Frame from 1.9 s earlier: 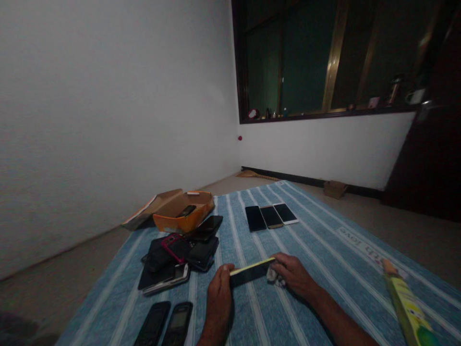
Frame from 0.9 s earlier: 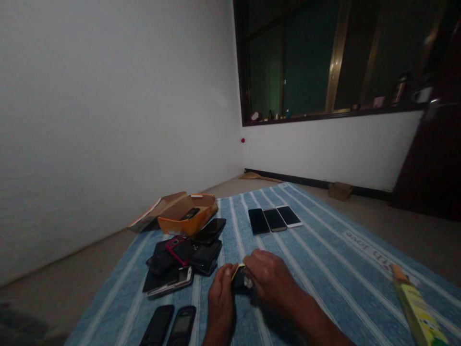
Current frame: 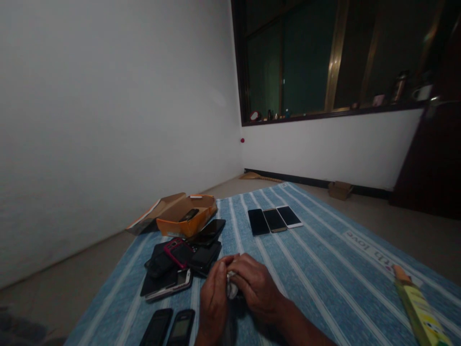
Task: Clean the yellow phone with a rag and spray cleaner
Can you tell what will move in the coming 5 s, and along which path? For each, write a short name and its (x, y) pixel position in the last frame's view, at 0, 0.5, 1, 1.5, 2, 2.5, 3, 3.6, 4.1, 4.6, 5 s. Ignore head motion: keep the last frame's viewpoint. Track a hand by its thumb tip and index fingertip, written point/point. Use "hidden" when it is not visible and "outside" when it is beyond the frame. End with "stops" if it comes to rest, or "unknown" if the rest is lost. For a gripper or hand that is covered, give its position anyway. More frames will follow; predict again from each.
yellow smartphone: (232, 291) (230, 282) (234, 283) (235, 279) (234, 278) (231, 279) (221, 279) (225, 276) (230, 286) (240, 286) (237, 286)
small grey-white rag: (232, 284) (234, 279) (244, 272) (250, 273) (251, 278) (248, 279) (237, 285) (238, 277) (238, 283) (248, 274) (252, 279)
left hand: (228, 262)/(234, 260) (226, 259)/(233, 260) (226, 257)/(236, 260) (222, 255)/(234, 259) (218, 254)/(231, 260) (213, 255)/(228, 260) (205, 254)/(216, 259) (215, 261)/(225, 265) (223, 266)/(233, 274) (230, 266)/(238, 278) (231, 266)/(238, 279)
right hand: (230, 276)/(220, 281) (237, 262)/(226, 268) (246, 254)/(237, 262) (249, 256)/(241, 262) (247, 264)/(243, 269) (247, 268)/(243, 276) (238, 282)/(228, 278) (240, 278)/(237, 281) (244, 281)/(241, 284) (249, 267)/(241, 261) (244, 276)/(243, 279)

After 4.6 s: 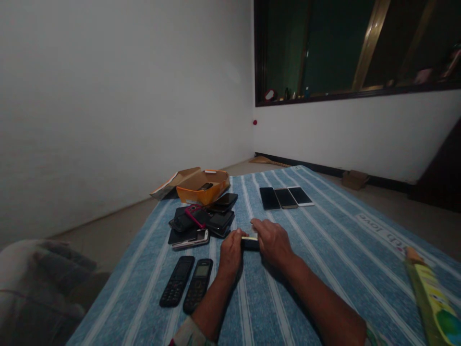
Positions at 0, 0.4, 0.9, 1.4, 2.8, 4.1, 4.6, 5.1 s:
yellow smartphone: (250, 244) (247, 244) (252, 245) hidden (246, 244) (271, 250) (275, 254) (264, 242)
small grey-white rag: (256, 236) (261, 240) (267, 246) hidden hidden (283, 248) (296, 245) (274, 267)
left hand: (241, 227)/(248, 239) (242, 227)/(248, 239) (242, 228)/(249, 240) (242, 228)/(245, 241) (241, 227)/(248, 239) (260, 251)/(265, 246) (269, 268)/(267, 248) (262, 255)/(258, 242)
right hand: (258, 231)/(251, 226) (253, 237)/(252, 241) (270, 248)/(260, 250) (250, 244)/(241, 241) (254, 247)/(244, 242) (287, 260)/(276, 253) (294, 239)/(286, 231) (269, 256)/(265, 261)

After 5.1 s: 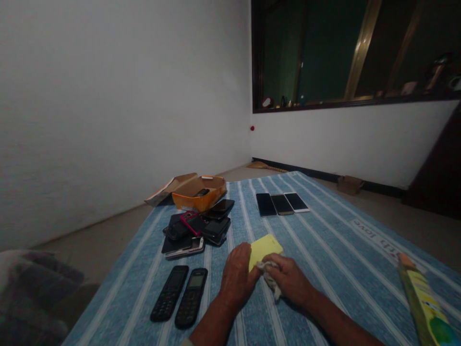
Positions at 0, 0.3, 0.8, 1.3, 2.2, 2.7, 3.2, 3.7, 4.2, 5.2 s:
small grey-white rag: (270, 277) (270, 276) (273, 272) (273, 267) (267, 268) (272, 267) (269, 253) (247, 261) (269, 245) (242, 259)
left hand: (259, 264)/(254, 251) (254, 266)/(259, 251) (273, 287)/(275, 255) (272, 277)/(274, 259) (256, 269)/(264, 273) (268, 270)/(277, 272) (254, 267)/(255, 247) (245, 265)/(245, 241) (252, 274)/(248, 245) (238, 253)/(241, 244)
right hand: (265, 265)/(262, 270) (266, 264)/(261, 266) (268, 257)/(267, 262) (269, 256)/(266, 261) (269, 272)/(258, 264) (273, 265)/(270, 270) (276, 255)/(271, 256) (248, 265)/(246, 268) (271, 246)/(267, 246) (242, 264)/(241, 265)

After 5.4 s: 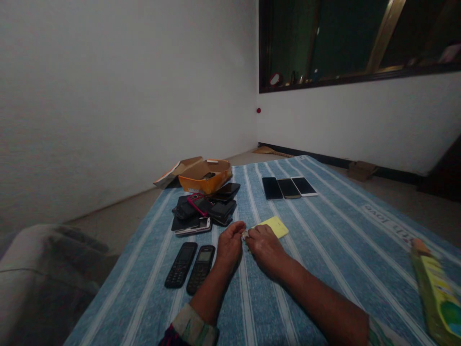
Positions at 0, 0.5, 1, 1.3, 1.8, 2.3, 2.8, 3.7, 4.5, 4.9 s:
small grey-white rag: (246, 235) (259, 226) (264, 225) (269, 224) (269, 226) (274, 223) (271, 227) (276, 225) (273, 222) (273, 222)
left hand: (243, 233)/(246, 224) (244, 237)/(249, 227) (246, 237)/(250, 227) (249, 236)/(249, 226) (257, 243)/(255, 231) (259, 248)/(258, 234) stops
right hand: (248, 243)/(246, 244) (260, 230)/(259, 232) (265, 232)/(262, 233) (271, 226)/(268, 228) (271, 226)/(268, 227) (275, 229)/(273, 231) (270, 237)/(269, 238) (277, 233)/(275, 237) (274, 226)/(271, 227) (274, 227)/(270, 225)

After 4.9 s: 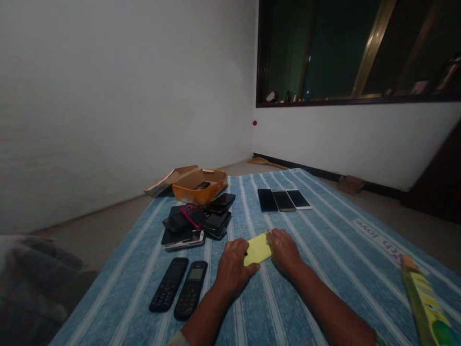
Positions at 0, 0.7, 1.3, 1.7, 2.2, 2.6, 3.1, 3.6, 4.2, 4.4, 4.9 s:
small grey-white rag: (269, 236) (267, 236) (267, 239) (266, 238) (254, 245) (268, 243) (254, 248) (269, 242) (268, 242) (268, 242) (263, 235)
left hand: (253, 265)/(253, 251) (250, 265)/(252, 251) (246, 271)/(246, 249) (247, 268)/(248, 248) (248, 265)/(250, 250) stops
right hand: (270, 241)/(266, 240) (270, 243)/(264, 240) (271, 247)/(261, 241) (272, 246)/(262, 239) (256, 256)/(249, 247) (273, 253)/(264, 243) (260, 258)/(250, 250) (275, 252)/(266, 243) (274, 253)/(264, 243) (274, 253)/(264, 244) (265, 242)/(259, 237)

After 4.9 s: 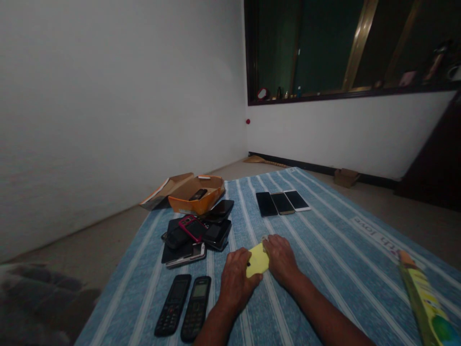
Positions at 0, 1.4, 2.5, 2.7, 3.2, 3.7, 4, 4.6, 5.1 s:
small grey-white rag: (265, 241) (261, 242) (268, 243) (270, 240) (275, 249) (270, 256) (262, 257) (277, 247) (278, 246)
right hand: (268, 248)/(262, 243) (266, 248)/(260, 247) (272, 250)/(265, 245) (275, 247)/(266, 239) (285, 266)/(274, 250) (278, 274)/(267, 257) (270, 276)/(260, 262) (286, 262)/(272, 247) (288, 258)/(273, 246)

